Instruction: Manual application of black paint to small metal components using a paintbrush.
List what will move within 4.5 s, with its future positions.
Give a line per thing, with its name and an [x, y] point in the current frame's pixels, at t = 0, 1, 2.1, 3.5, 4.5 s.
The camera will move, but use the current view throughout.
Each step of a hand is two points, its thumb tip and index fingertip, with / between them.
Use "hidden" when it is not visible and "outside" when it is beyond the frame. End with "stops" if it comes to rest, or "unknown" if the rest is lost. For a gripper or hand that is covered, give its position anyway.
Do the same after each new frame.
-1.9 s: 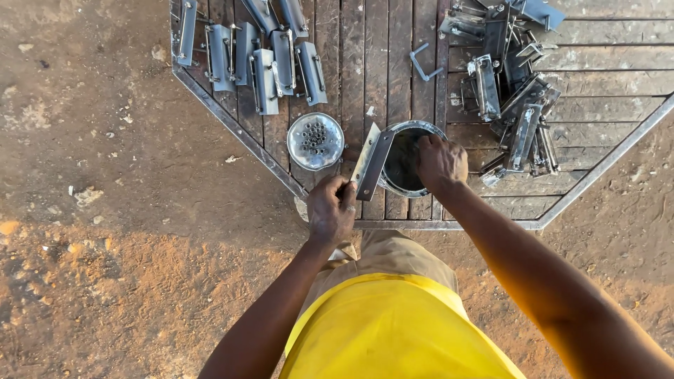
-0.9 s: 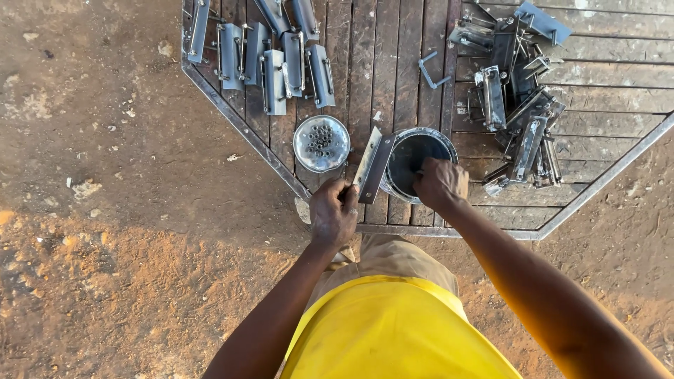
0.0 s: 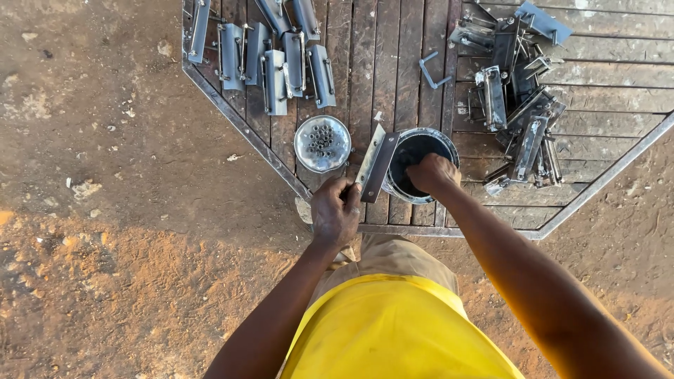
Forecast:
paintbrush: hidden hidden [430, 158] [426, 171] [424, 178]
left hand: [354, 183]/[354, 191] [347, 185]/[348, 192] [348, 182]/[347, 190] [349, 185]/[350, 191] [347, 196]/[347, 202]
right hand: [410, 171]/[425, 176] [418, 168]/[425, 173] [410, 160]/[419, 159] [437, 163]/[448, 167] [429, 179]/[432, 186]

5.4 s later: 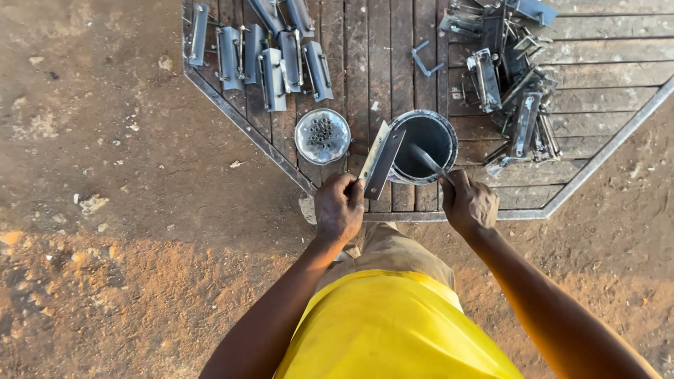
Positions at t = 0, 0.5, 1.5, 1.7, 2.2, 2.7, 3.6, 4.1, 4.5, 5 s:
metal angle bracket: [381, 160] [388, 163] [397, 157] [398, 159] [396, 152] [395, 151] [412, 125] [408, 131] [399, 137] [406, 140]
paintbrush: [433, 165] [438, 163] [446, 160] [446, 158] [445, 160] [466, 143] [460, 130] [447, 134] [479, 122] [481, 112]
left hand: [358, 182]/[358, 190] [363, 184]/[363, 193] [380, 180]/[373, 184] [383, 181]/[375, 185] [385, 181]/[376, 183] [378, 174]/[373, 180] [388, 150]/[396, 155] [380, 161]/[391, 157] [374, 163]/[384, 159] [381, 154]/[389, 159]
right hand: [441, 179]/[451, 183] [445, 176]/[457, 180] [453, 173]/[461, 174] [454, 175]/[463, 178] [452, 171]/[463, 175] [496, 148]/[493, 147] [497, 117]/[485, 117] [481, 117]/[466, 123] [521, 112]/[508, 118] [518, 103]/[507, 111]

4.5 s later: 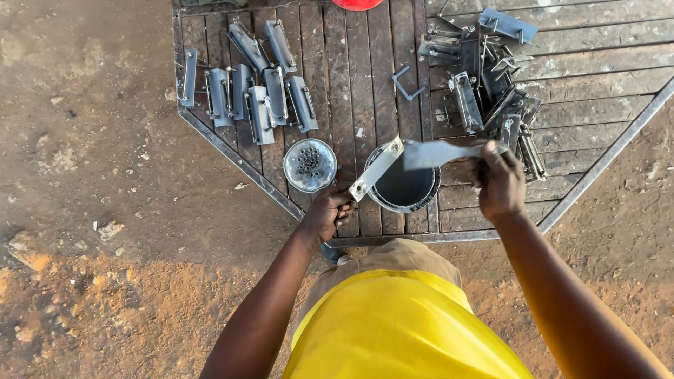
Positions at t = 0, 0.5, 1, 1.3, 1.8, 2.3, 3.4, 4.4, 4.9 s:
metal angle bracket: [376, 168] [381, 173] [377, 169] [378, 173] [371, 162] [376, 160] [391, 173] [396, 152] [374, 160]
paintbrush: [451, 153] [451, 144] [452, 151] [454, 143] [448, 143] [441, 151] [418, 160] [426, 159] [461, 156]
left hand: [353, 195]/[364, 190] [357, 188]/[365, 192] [349, 191]/[358, 193] [352, 191]/[360, 197] [348, 183]/[351, 191] [358, 178]/[359, 187] [367, 187]/[364, 200] [379, 159]/[371, 162] [348, 165]/[348, 172]
right hand: [490, 144]/[479, 148] [485, 135]/[477, 142] [487, 145]/[475, 146] [485, 141]/[476, 145] [482, 140]/[470, 142] [474, 145]/[464, 148] [439, 152]/[434, 153] [449, 154]/[441, 158] [504, 156]/[494, 159]

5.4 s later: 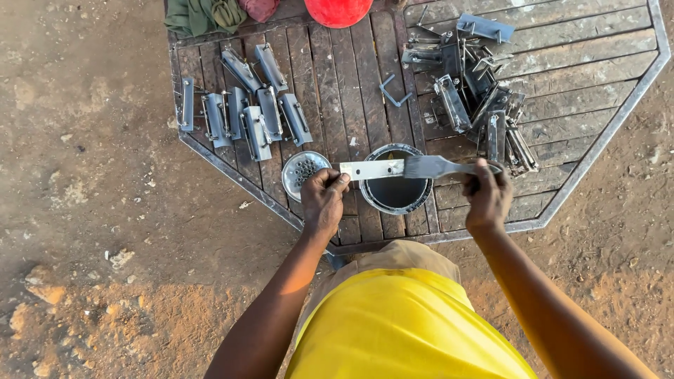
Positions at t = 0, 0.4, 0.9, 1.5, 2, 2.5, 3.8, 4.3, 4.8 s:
metal angle bracket: [372, 169] [367, 166] [364, 163] [358, 166] [359, 165] [363, 166] [372, 159] [373, 161] [368, 169]
paintbrush: [451, 167] [431, 161] [441, 160] [429, 162] [452, 164] [438, 164] [457, 160] [450, 149] [431, 149]
left hand: [347, 174]/[347, 181] [346, 172]/[345, 178] [340, 169]/[340, 176] [335, 168]/[335, 175] [334, 172]/[333, 181] [341, 170]/[339, 180] [348, 170]/[363, 167] [355, 174]/[363, 172] [348, 182]/[353, 175]
right hand: [482, 163]/[475, 165] [461, 155]/[454, 159] [472, 156]/[467, 158] [460, 155]/[454, 157] [488, 161]/[481, 168] [475, 156]/[466, 162] [492, 159]/[483, 167] [486, 148]/[474, 151] [464, 147]/[455, 150]

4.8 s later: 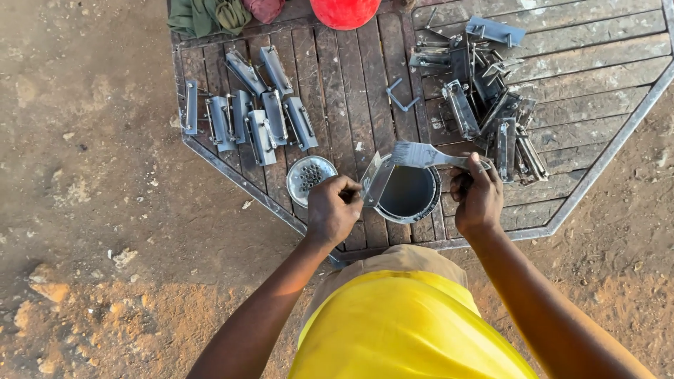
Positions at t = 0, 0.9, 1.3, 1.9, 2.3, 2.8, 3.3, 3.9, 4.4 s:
metal angle bracket: [376, 179] [357, 176] [352, 179] [360, 180] [370, 168] [378, 164] [378, 175] [382, 180] [384, 167]
paintbrush: [440, 158] [414, 150] [387, 159] [425, 145] [384, 183] [396, 182] [441, 153] [434, 156] [409, 189]
left hand: [356, 191]/[361, 185] [328, 186]/[328, 187] [328, 183]/[328, 184] [333, 192]/[332, 193] [340, 186]/[341, 188] [347, 183]/[350, 188] [352, 190]/[353, 195] stops
right hand: [475, 157]/[465, 159] [437, 146]/[432, 143] [407, 152]/[405, 149] [448, 139]/[443, 138] [405, 163]/[404, 171] [416, 164]/[413, 171] [466, 135]/[460, 142] [461, 135]/[457, 144] [433, 173]/[429, 177]

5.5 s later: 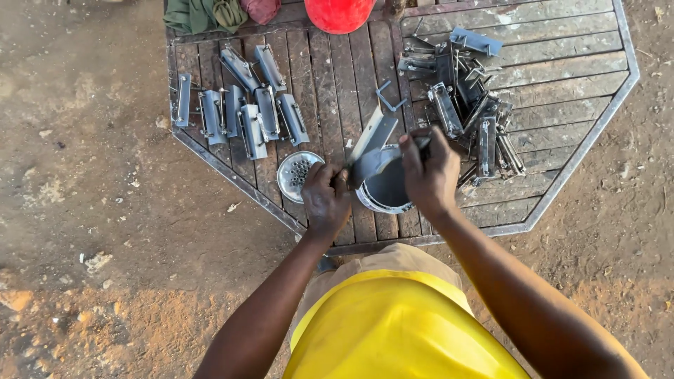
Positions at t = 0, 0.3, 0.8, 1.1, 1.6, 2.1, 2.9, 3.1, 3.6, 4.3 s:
metal angle bracket: [372, 141] [369, 161] [370, 172] [367, 167] [367, 169] [369, 175] [365, 176] [363, 175] [333, 174] [328, 178]
paintbrush: [391, 155] [443, 109] [442, 119] [461, 121] [461, 133] [445, 136] [428, 144] [405, 151] [424, 157] [406, 159]
left hand: [339, 169]/[342, 175] [342, 179]/[341, 181] [336, 187]/[335, 185] [329, 181]/[333, 184] [332, 181]/[335, 187] [336, 186]/[340, 188] [331, 194]/[334, 185] [329, 187]/[334, 179] [301, 194]/[307, 198] [313, 205]/[317, 205]
right hand: [403, 137]/[404, 142] [474, 96]/[469, 100] [478, 110]/[469, 110] [495, 106]/[488, 112] [493, 111]/[490, 120] [472, 113]/[467, 121] [460, 118]/[459, 130] [430, 129]/[429, 137] [444, 163]/[441, 165] [442, 165]/[450, 162]

